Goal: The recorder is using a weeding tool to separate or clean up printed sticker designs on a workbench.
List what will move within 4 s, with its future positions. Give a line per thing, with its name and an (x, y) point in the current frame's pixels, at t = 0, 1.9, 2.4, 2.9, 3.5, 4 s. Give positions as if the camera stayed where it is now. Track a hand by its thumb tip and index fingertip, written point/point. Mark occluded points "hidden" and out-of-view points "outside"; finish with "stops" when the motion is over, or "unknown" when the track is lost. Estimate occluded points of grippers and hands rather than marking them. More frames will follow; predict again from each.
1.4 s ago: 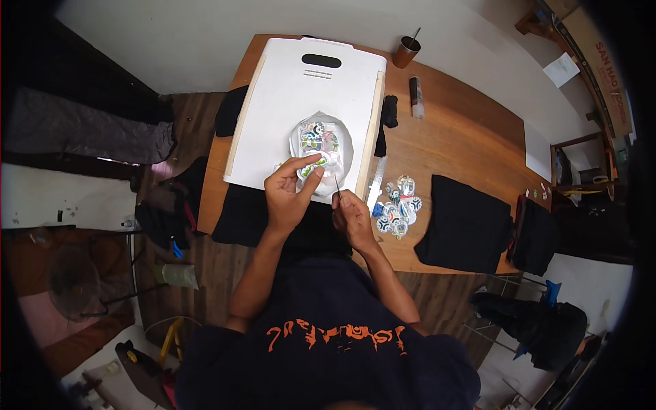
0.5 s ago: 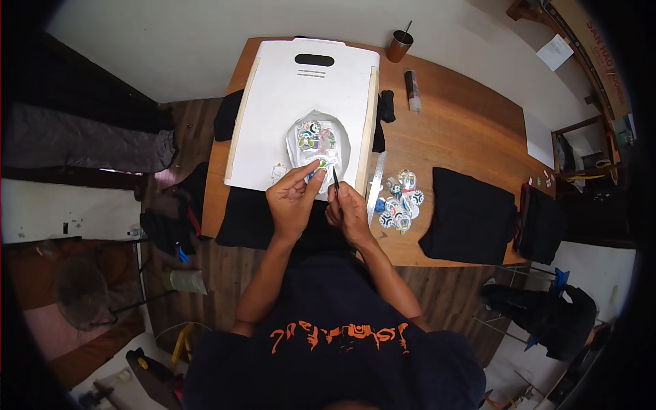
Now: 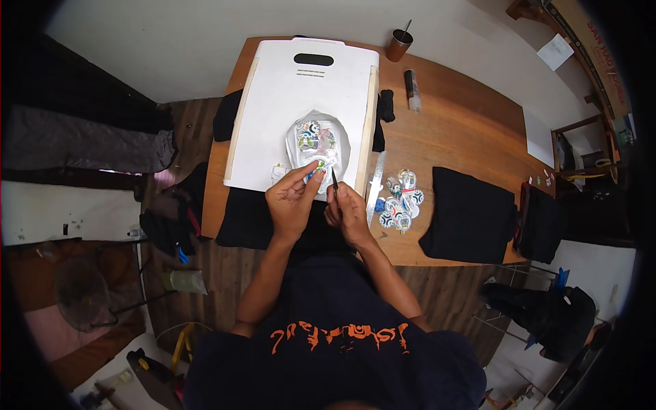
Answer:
small black thread snips: hidden hidden hidden (331, 182) (335, 178) (345, 177)

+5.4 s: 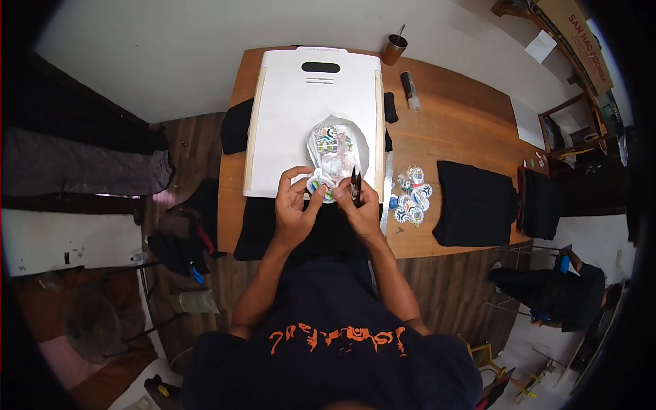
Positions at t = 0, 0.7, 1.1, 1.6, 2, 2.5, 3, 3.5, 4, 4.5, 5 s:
small black thread snips: (356, 184) (344, 189) (337, 188) (336, 187) (336, 185) (340, 184) (343, 183) (357, 182) (376, 183) (383, 176) (378, 178)
white sticker with blue and green logo: (322, 187) (323, 189) (322, 191) (322, 192) (322, 192) (324, 190) (325, 189) (329, 191) (362, 184) (358, 180) (343, 176)
left hand: (319, 186)/(309, 166) (316, 185)/(322, 170) (317, 187)/(322, 170) (319, 188)/(322, 172) (318, 189)/(322, 172) (321, 185)/(325, 170) (322, 186)/(323, 167) (326, 191)/(316, 160) (319, 168)/(312, 146) (317, 160)/(313, 142) (332, 180)/(326, 154)
right hand: (332, 185)/(334, 188) (346, 192)/(328, 200) (340, 193)/(325, 204) (338, 192)/(328, 206) (339, 191)/(326, 203) (339, 189)/(330, 197) (341, 187)/(332, 196) (348, 175)/(343, 171) (360, 179)/(358, 182) (368, 171)/(366, 177) (356, 174)/(357, 175)

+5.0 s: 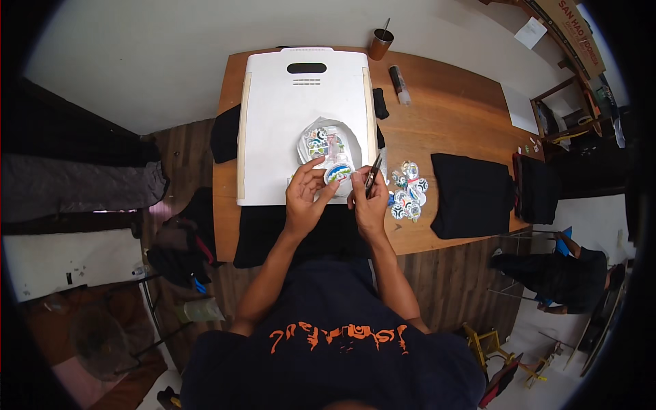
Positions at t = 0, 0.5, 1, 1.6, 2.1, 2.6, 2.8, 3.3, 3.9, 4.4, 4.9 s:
small black thread snips: (373, 173) (344, 186) (332, 183) stops
white sticker with blue and green logo: (338, 173) (322, 174) (316, 174) stops
left hand: (328, 178)/(319, 153) (319, 177)/(315, 159) (314, 178)/(307, 156) stops
right hand: (351, 170)/(353, 171) (327, 185)/(327, 183) (333, 191)/(320, 200) stops

